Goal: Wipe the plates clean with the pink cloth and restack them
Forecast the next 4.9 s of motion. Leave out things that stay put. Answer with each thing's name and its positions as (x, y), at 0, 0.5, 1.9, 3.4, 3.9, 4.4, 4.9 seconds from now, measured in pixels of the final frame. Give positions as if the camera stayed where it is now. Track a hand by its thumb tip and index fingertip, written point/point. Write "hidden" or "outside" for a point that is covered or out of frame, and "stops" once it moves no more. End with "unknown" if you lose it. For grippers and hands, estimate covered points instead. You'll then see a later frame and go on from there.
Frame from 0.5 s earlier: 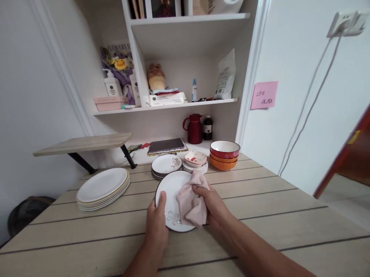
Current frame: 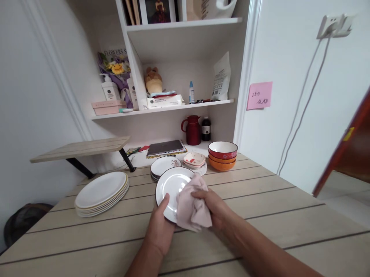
dark-rimmed floral plate: (178, 195) (194, 221) (169, 194) (177, 198) (179, 194) (191, 209) (165, 199)
pink cloth: (193, 204) (207, 210) (190, 207) (197, 200) (196, 200) (208, 201) (188, 206)
left hand: (172, 194)/(176, 190) (182, 201)/(185, 196) (162, 193)/(169, 189) (175, 198)/(173, 192) (176, 196)/(176, 188) (183, 202)/(185, 204) unknown
right hand: (191, 194)/(190, 186) (197, 195)/(194, 188) (188, 193)/(189, 183) (193, 186)/(194, 178) (194, 193)/(194, 179) (204, 193)/(196, 178) (188, 197)/(188, 183)

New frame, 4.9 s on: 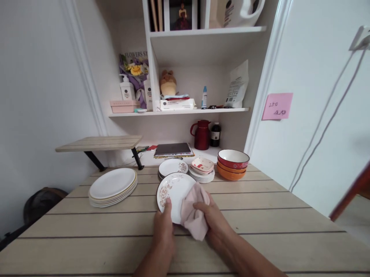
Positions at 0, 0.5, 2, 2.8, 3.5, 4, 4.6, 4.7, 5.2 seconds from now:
dark-rimmed floral plate: (172, 200) (152, 190) (170, 168) (173, 167) stops
pink cloth: (195, 210) (190, 224) (190, 227) (188, 225) (190, 232) (190, 233) (190, 232) (190, 233) (196, 218)
plain white plate: (113, 182) (113, 182) (113, 182) (113, 182) (113, 182) (113, 182) (113, 185) (114, 186) (141, 205)
right hand: (196, 202)/(195, 187) (185, 216)/(183, 207) (189, 221)/(183, 208) (188, 222)/(184, 212) (187, 222)/(182, 213) (187, 223)/(180, 210) (187, 224)/(181, 211) (186, 224)/(180, 211) (193, 208)/(188, 195)

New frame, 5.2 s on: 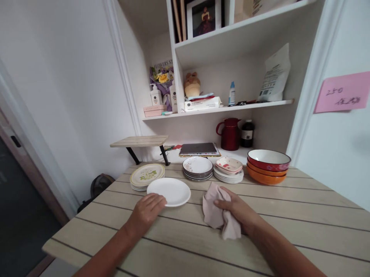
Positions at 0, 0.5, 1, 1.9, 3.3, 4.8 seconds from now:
pink cloth: (220, 212) (228, 195) (208, 209) (221, 198) (208, 197) (201, 197)
plain white plate: (169, 192) (213, 215) (215, 207) (216, 212) (213, 207) (218, 213)
left hand: (161, 208)/(168, 205) (201, 231)/(210, 231) (191, 218)/(208, 216) (192, 197)/(192, 201) (204, 202)/(202, 183) (209, 218)/(214, 200)
right hand: (216, 201)/(211, 190) (230, 186)/(228, 177) (212, 236)/(200, 199) (229, 203)/(221, 196) (209, 200)/(206, 192) (205, 203)/(196, 189)

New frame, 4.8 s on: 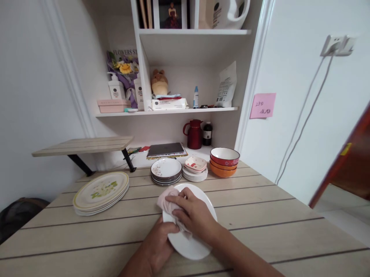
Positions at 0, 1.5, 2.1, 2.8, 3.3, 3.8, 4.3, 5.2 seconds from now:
pink cloth: (172, 206) (181, 194) (181, 195) (182, 238) (207, 225) (183, 208) (198, 248) (184, 220)
plain white plate: (190, 221) (188, 222) (189, 223) (186, 217) (184, 217) (186, 219) (184, 216) (180, 214)
left hand: (182, 230)/(185, 206) (182, 218)/(181, 202) (176, 209)/(181, 202) (162, 201)/(184, 202) (163, 202)/(181, 200) (165, 203)/(179, 197) (161, 202)/(183, 199) (161, 202)/(178, 197)
right hand: (177, 212)/(166, 199) (184, 201)/(177, 189) (187, 202)/(177, 192) (184, 240)/(169, 230) (206, 218)/(195, 210) (181, 201)/(176, 191) (192, 259)/(182, 238) (186, 238)/(176, 201)

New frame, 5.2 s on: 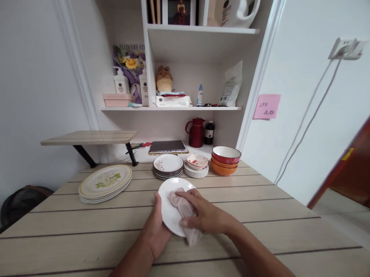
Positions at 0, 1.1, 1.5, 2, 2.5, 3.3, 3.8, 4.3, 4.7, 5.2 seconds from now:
pink cloth: (186, 212) (195, 200) (177, 199) (190, 218) (179, 191) (173, 199) (197, 219) (187, 190) (199, 226) (187, 191)
plain white plate: (182, 206) (182, 207) (189, 214) (182, 209) (191, 218) (193, 220) (183, 208) (193, 218) (186, 213) (196, 224)
left hand: (163, 194)/(179, 191) (165, 194)/(177, 192) (167, 195)/(183, 192) (165, 195)/(180, 194) (166, 195)/(184, 194) (166, 194)/(186, 193) (166, 194)/(180, 193) (167, 194)/(186, 196) (166, 195)/(182, 194) (170, 196)/(188, 197)
right hand: (187, 228)/(178, 194) (201, 204)/(193, 190) (182, 205)/(174, 187) (197, 223)/(185, 212) (185, 198)/(176, 183) (180, 206)/(171, 193) (202, 218)/(193, 208) (192, 196)/(185, 184) (203, 223)/(196, 216) (195, 198)/(189, 188)

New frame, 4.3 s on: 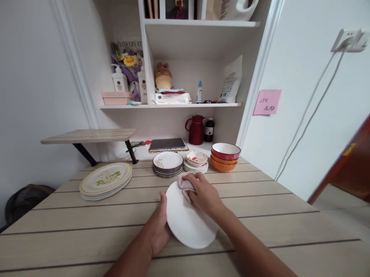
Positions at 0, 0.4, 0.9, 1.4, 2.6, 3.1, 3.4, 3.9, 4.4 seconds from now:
pink cloth: (186, 186) (198, 221) (186, 187) (191, 219) (179, 184) (183, 203) (168, 197) (186, 197) (176, 225)
plain white plate: (191, 213) (185, 208) (194, 219) (180, 204) (189, 216) (178, 204) (185, 210) (179, 206) (180, 201)
left hand: (166, 191)/(185, 192) (165, 191)/(181, 190) (168, 192)/(187, 193) (163, 191)/(178, 190) (164, 191)/(183, 193) (161, 190)/(176, 188) (161, 190)/(179, 189) (160, 191)/(174, 189) (159, 190)/(176, 189)
right hand: (190, 192)/(184, 181) (202, 218)/(195, 211) (194, 194)/(187, 184) (197, 219)/(184, 210) (187, 195)/(176, 181) (190, 216)/(181, 197) (180, 209)/(164, 193) (195, 208)/(185, 196) (188, 233)/(164, 225)

